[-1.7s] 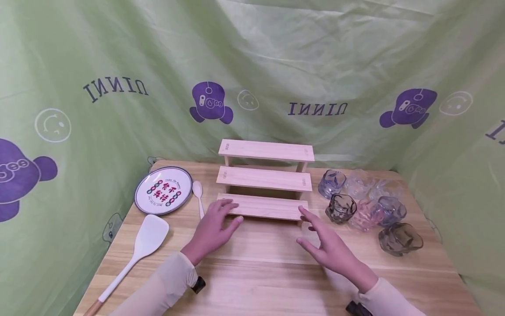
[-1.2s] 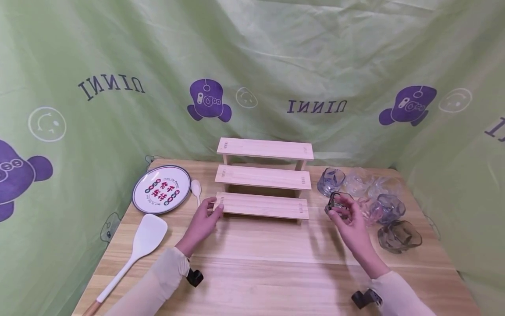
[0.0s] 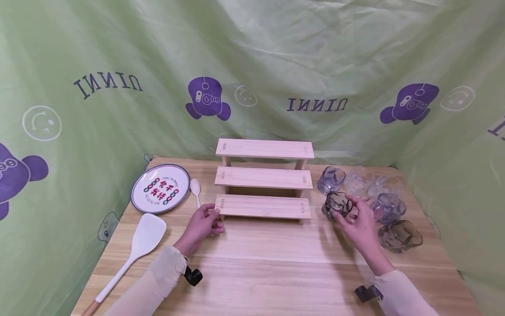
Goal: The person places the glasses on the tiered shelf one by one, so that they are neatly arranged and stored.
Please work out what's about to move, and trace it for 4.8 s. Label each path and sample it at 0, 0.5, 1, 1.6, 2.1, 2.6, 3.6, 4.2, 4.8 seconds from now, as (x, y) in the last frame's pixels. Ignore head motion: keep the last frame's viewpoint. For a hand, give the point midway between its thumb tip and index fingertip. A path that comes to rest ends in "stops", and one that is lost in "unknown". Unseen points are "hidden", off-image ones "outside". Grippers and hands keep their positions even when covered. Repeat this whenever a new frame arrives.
smoky gray glass: (337, 205) (329, 205) (329, 205) (330, 205) (319, 181) (267, 146) (232, 135) stops
right hand: (343, 206) (338, 207) (333, 206) (334, 206) (322, 181) (270, 144) (231, 132) (232, 133) (249, 131)

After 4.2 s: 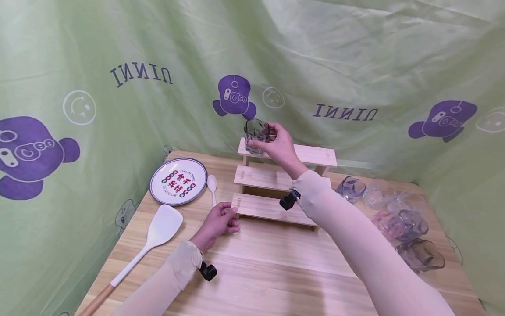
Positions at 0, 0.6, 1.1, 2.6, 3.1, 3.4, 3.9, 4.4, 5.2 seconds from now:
blue glass: (351, 190) (351, 190) (351, 190) (349, 192) (349, 193) (348, 193) (349, 192) (358, 176) (320, 142)
right hand: (257, 133) (275, 134) (350, 138) (354, 190) (353, 191) (352, 192) (352, 191) (363, 175) (324, 138)

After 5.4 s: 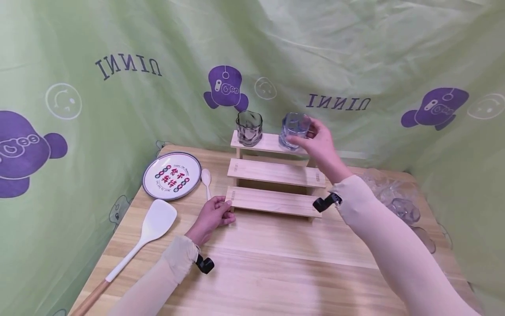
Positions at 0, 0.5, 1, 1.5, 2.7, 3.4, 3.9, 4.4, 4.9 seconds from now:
blue glass: (294, 131) (280, 131) stops
pink glass: (378, 209) (378, 209) (378, 209) (378, 209) (378, 209) (362, 208) (360, 209) (358, 199) (350, 160)
right hand: (297, 127) (281, 128) (293, 126) (363, 154) (379, 191) (369, 205) (363, 210) (360, 197) (355, 156)

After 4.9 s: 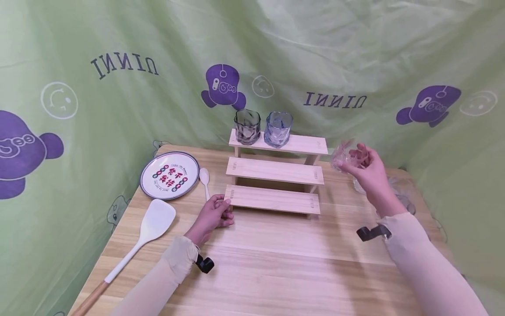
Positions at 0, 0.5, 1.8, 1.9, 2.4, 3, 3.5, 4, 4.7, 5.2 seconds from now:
pink glass: (348, 157) (333, 138) (310, 133) stops
smoky gray glass: (412, 234) (412, 234) (412, 234) (412, 234) (412, 234) (412, 234) (408, 235) (405, 236) (376, 227) (363, 218)
right hand: (352, 153) (336, 134) (321, 132) (325, 133) (380, 162) (431, 227) (413, 233) (400, 235) (379, 226) (369, 218)

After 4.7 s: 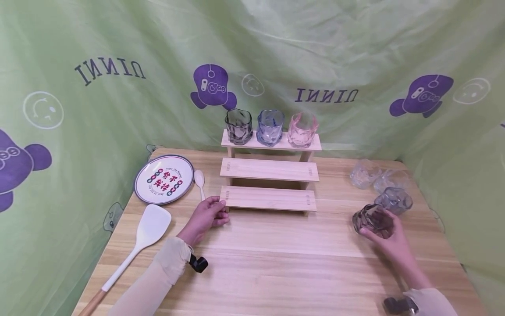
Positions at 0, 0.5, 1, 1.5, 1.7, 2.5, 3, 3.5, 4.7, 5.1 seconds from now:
smoky gray glass: (372, 221) (360, 213) (317, 177) (254, 160) (245, 160) (240, 161) stops
blue glass: (395, 201) (395, 201) (395, 201) (395, 201) (395, 201) (395, 201) (395, 201) (395, 201) (378, 201) (372, 201)
right hand: (376, 220) (365, 212) (320, 178) (252, 159) (243, 158) (245, 161) (315, 166) (407, 185) (384, 201) (377, 200)

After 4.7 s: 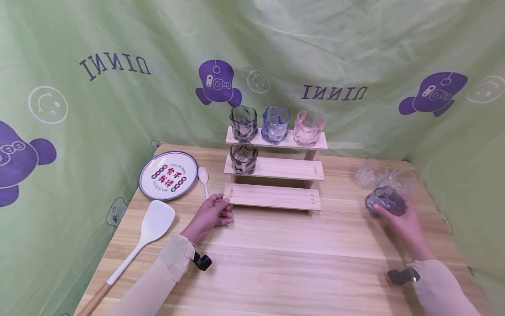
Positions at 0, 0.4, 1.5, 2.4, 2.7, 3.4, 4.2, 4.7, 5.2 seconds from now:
blue glass: (384, 202) (378, 202) (298, 162) (277, 161) stops
clear glass: (398, 182) (398, 182) (398, 182) (398, 182) (398, 182) (398, 182) (397, 184) (392, 191) (376, 197)
right hand: (390, 202) (384, 201) (298, 160) (277, 156) (281, 159) (392, 168) (411, 179) (399, 189) (383, 191)

